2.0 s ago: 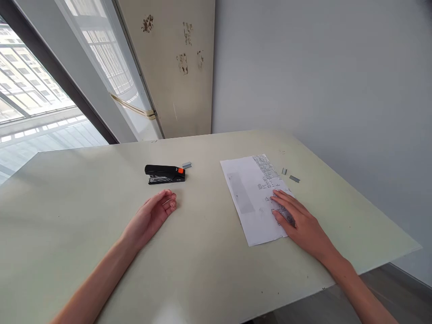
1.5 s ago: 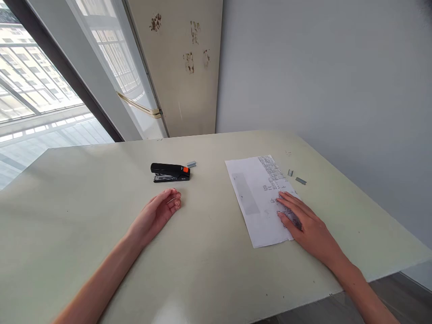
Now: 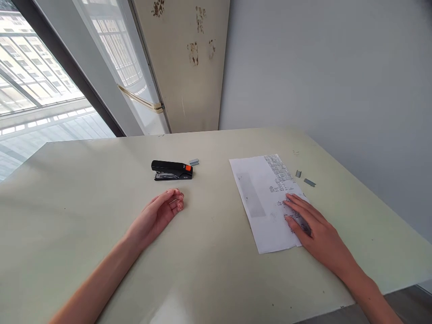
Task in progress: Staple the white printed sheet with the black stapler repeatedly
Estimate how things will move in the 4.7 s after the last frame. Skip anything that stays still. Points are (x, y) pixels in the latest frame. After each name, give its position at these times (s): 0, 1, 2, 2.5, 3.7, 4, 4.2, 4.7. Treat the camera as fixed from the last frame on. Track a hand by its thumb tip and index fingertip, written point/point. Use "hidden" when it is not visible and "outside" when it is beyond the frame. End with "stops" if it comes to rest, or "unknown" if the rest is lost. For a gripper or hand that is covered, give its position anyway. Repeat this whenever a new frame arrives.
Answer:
white printed sheet: (268, 200) (268, 200) (268, 198) (223, 245) (172, 252) (170, 247) stops
black stapler with orange button: (172, 170) (172, 170) (172, 170) (172, 170) (172, 170) (172, 170) (173, 172) (230, 191)
left hand: (176, 190)/(178, 194) (176, 193)/(176, 199) (177, 192)/(176, 196) (187, 202)/(187, 206) (182, 213)/(186, 201) (170, 190)/(171, 178) (177, 178)/(175, 165) (231, 196)/(226, 187)
right hand: (289, 219)/(283, 202) (289, 219)/(284, 203) (290, 217)/(284, 201) (249, 278)/(241, 247) (233, 186)/(229, 188) (233, 187)/(229, 191) (233, 186)/(229, 190) (249, 172)/(244, 173)

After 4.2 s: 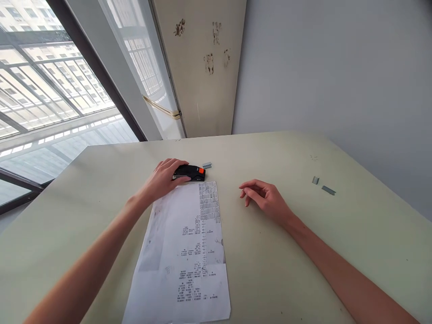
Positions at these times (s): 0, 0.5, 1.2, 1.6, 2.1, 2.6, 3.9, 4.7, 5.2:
black stapler with orange button: (188, 173) (241, 193) (255, 202) (252, 204) (253, 204) (253, 204) (252, 203) (251, 203) (250, 213)
silver strip of staples: (207, 167) (207, 167) (207, 167) (207, 167) (207, 167) (207, 165) (215, 203) (225, 207) (229, 226)
left hand: (191, 178)/(190, 167) (241, 198)/(237, 189) (235, 213)/(231, 197) (236, 211)/(232, 208) (219, 199)/(216, 191) (210, 167)/(206, 162) (216, 203)/(219, 201) (226, 209)/(227, 203) (224, 228)/(226, 228)
right hand: (244, 188)/(240, 192) (260, 175)/(255, 176) (262, 173)/(254, 178) (249, 192)/(246, 195) stops

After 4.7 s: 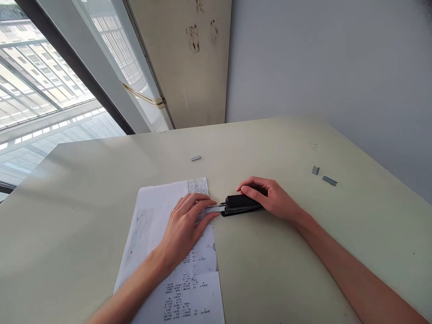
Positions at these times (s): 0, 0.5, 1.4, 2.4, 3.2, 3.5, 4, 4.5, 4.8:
white printed sheet: (173, 245) (173, 245) (175, 249) (189, 268) (198, 269) (199, 270) stops
black stapler with orange button: (244, 203) (244, 217) (235, 233) (244, 232) stops
silver strip of staples: (215, 210) (219, 231) hidden hidden hidden hidden hidden hidden hidden
left hand: (216, 212)/(217, 205) (214, 235)/(216, 234) (191, 199)/(188, 187) (198, 223)/(201, 216) (223, 287)/(234, 257) stops
right hand: (242, 187)/(240, 196) (242, 188)/(238, 197) (232, 210)/(234, 218) (235, 209)/(233, 211) (214, 210)/(213, 200) (216, 208)/(213, 201) (212, 211)/(213, 204) (214, 208)/(215, 205) (215, 205)/(215, 204)

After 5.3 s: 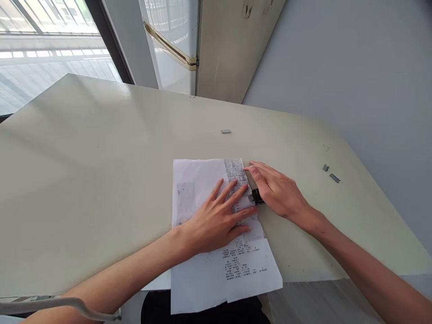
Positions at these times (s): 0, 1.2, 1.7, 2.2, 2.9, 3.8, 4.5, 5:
white printed sheet: (217, 225) (218, 225) (208, 220) (205, 203) (297, 180) stops
black stapler with orange button: (271, 195) (276, 195) (265, 194) (269, 166) (286, 157) (234, 170) (233, 171) (232, 182)
left hand: (251, 229)/(257, 209) (248, 228)/(257, 210) (210, 209)/(222, 185) (178, 192)/(192, 169) (276, 160)/(283, 156) (201, 143)/(205, 149) (188, 133)/(190, 137) (197, 141)/(207, 146)
right hand: (253, 169)/(243, 170) (242, 176)/(235, 163) (271, 197)/(265, 187) (286, 165)/(280, 164) (304, 160)/(306, 156) (248, 163)/(242, 161) (252, 164)/(245, 161) (247, 167)/(238, 180)

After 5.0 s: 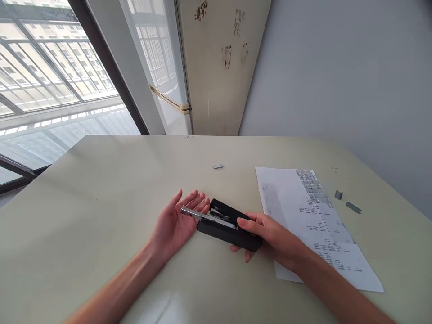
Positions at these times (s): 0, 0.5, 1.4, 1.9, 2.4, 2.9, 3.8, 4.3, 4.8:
black stapler with orange button: (229, 228) (231, 223) (240, 207) (231, 199) (197, 175) (198, 168) stops
silver strip of staples: hidden hidden hidden (179, 208) (183, 207) (261, 197) (356, 214) stops
left hand: (186, 190)/(197, 194) (182, 189)/(189, 192) (209, 219)/(215, 203) (177, 191)/(187, 195) (169, 189)/(190, 184) (186, 193)/(205, 195) (192, 193)/(201, 192) (191, 195)/(197, 194) (195, 196)/(200, 196)
right hand: (235, 219)/(232, 230) (235, 220)/(234, 216) (242, 214)/(246, 204) (230, 206)/(236, 196) (194, 191)/(194, 179) (263, 202)/(259, 199) (282, 208)/(276, 210) (270, 203)/(268, 211) (284, 195)/(284, 202)

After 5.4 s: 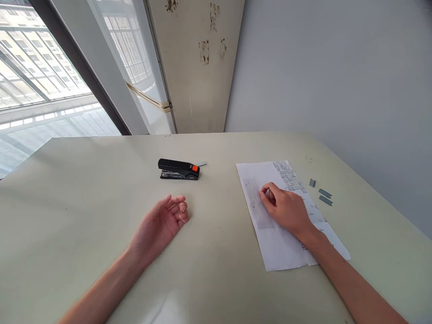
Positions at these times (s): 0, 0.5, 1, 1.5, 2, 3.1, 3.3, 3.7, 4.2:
white printed sheet: (281, 211) (281, 211) (281, 211) (244, 228) (202, 261) (156, 259) (157, 257) (156, 257) (153, 259)
left hand: (175, 198)/(182, 199) (174, 197)/(182, 201) (174, 197)/(183, 200) (207, 237)/(215, 230) (210, 260)/(222, 233) (183, 221)/(182, 207) (184, 219)/(180, 207) (181, 216)/(180, 201) (117, 177)/(117, 190)
right hand: (262, 194)/(266, 198) (262, 194)/(266, 199) (262, 195)/(265, 199) (264, 186)/(263, 190) (247, 206)/(246, 215) (252, 196)/(252, 205) (252, 196)/(252, 205) (252, 198)/(252, 205) (258, 196)/(258, 203)

